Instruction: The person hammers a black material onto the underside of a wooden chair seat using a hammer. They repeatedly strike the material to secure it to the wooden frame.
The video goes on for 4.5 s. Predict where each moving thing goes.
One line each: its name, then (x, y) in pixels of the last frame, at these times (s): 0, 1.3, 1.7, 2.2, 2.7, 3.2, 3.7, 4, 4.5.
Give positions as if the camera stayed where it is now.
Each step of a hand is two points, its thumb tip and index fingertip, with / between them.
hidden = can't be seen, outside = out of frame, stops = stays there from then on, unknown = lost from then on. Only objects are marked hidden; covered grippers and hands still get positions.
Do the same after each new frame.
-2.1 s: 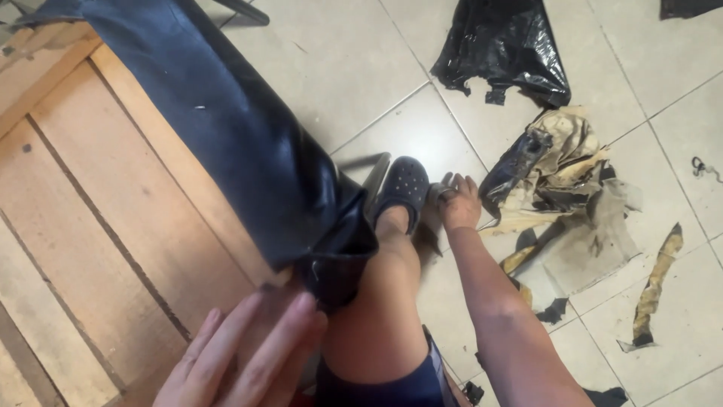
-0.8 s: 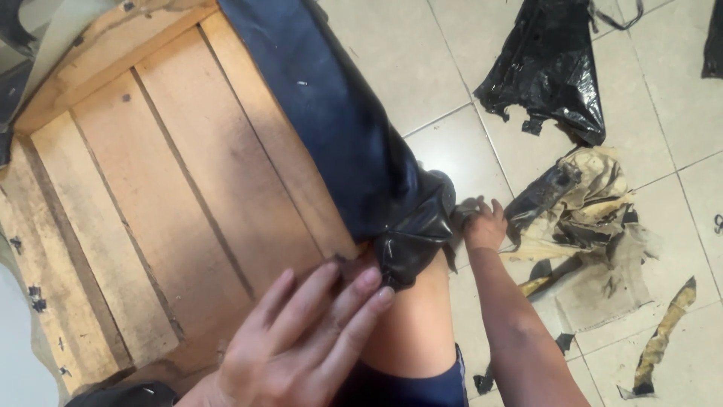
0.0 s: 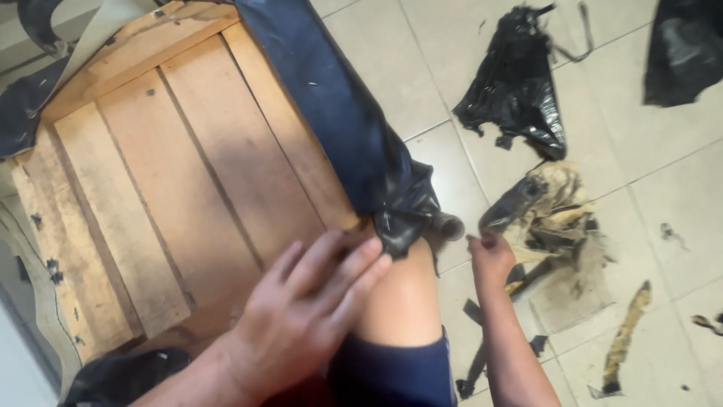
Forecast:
wooden-handled hammer: hidden hidden hidden hidden (429, 258) (431, 264) (529, 357) (454, 368) (445, 313)
small nail: (470, 237) (388, 261) (384, 262) (386, 253) hidden hidden hidden hidden hidden
left hand: (350, 292)/(386, 262) (361, 274)/(362, 277) (398, 250)/(377, 252) (395, 260)/(383, 258) (386, 260)/(379, 258) (410, 247)/(397, 248) (387, 254)/(383, 247) (383, 256)/(387, 252) (387, 229)/(387, 224)
right hand: (471, 236)/(478, 239) (398, 269)/(408, 235) (391, 274)/(402, 240) (386, 276)/(440, 198) (412, 275)/(420, 276) (420, 263)/(419, 272) (501, 345)/(506, 351) (436, 375)/(444, 375) (406, 312)/(430, 317)

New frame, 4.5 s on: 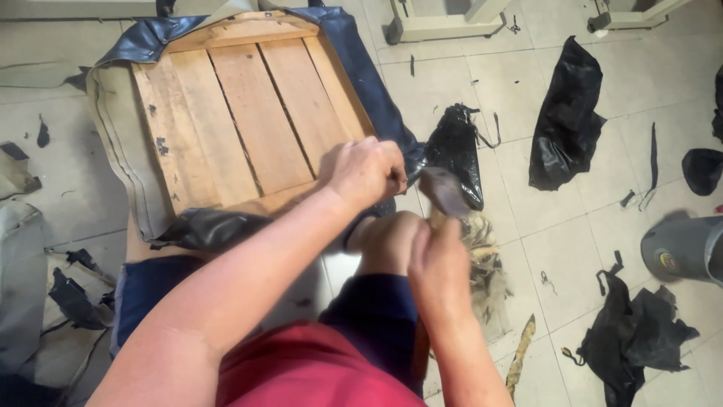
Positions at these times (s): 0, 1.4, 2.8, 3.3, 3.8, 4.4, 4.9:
wooden-handled hammer: (437, 224) (381, 224) (450, 228) (414, 224) (419, 223) (430, 216) (427, 213)
left hand: (399, 181)/(399, 177) (405, 180)/(398, 175) (393, 188)/(391, 182) stops
right hand: (415, 220)/(425, 233) (360, 187)/(380, 187) (445, 208)/(430, 211) (410, 218)/(419, 227) (407, 222)/(419, 234) (412, 222)/(423, 233) (412, 219)/(424, 232)

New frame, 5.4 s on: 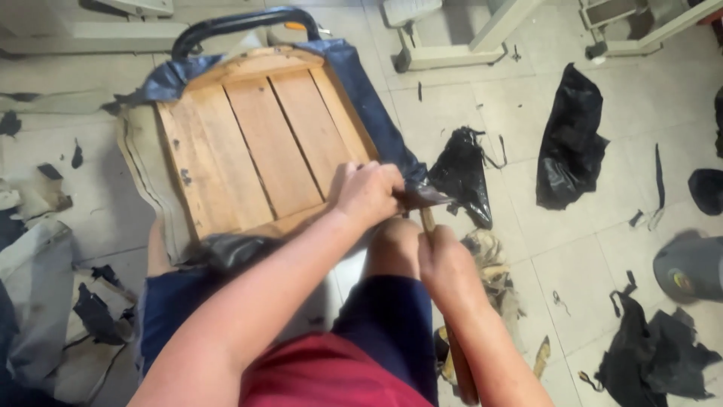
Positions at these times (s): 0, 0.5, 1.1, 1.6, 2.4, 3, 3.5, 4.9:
wooden-handled hammer: (430, 232) (433, 234) (443, 229) (447, 228) (437, 228) (441, 224) (462, 253) (446, 237)
left hand: (404, 200)/(406, 195) (400, 201)/(408, 195) (404, 203)/(406, 198) (402, 200)/(406, 194) (402, 200)/(406, 194) (402, 203)/(402, 195) (390, 204)/(400, 194) (385, 205)/(369, 170)
right hand: (422, 236)/(436, 246) (429, 239)/(439, 248) (427, 234)/(442, 246) (429, 233)/(439, 246) (426, 234)/(437, 242) (424, 235)/(439, 245) (447, 250)/(448, 270) (438, 281)/(442, 291)

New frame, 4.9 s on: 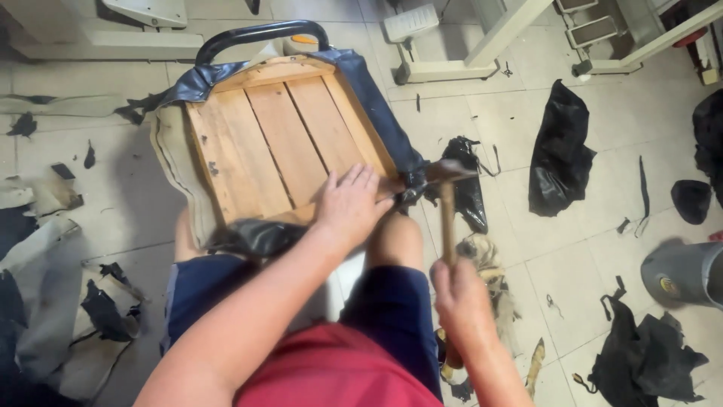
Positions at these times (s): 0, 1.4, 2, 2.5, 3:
wooden-handled hammer: (447, 226) (446, 230) (483, 222) (493, 224) (519, 207)
right hand: (441, 266)/(444, 277) (433, 271)/(442, 281) (464, 275)/(469, 280) (469, 278)/(474, 286) (479, 271)/(480, 282)

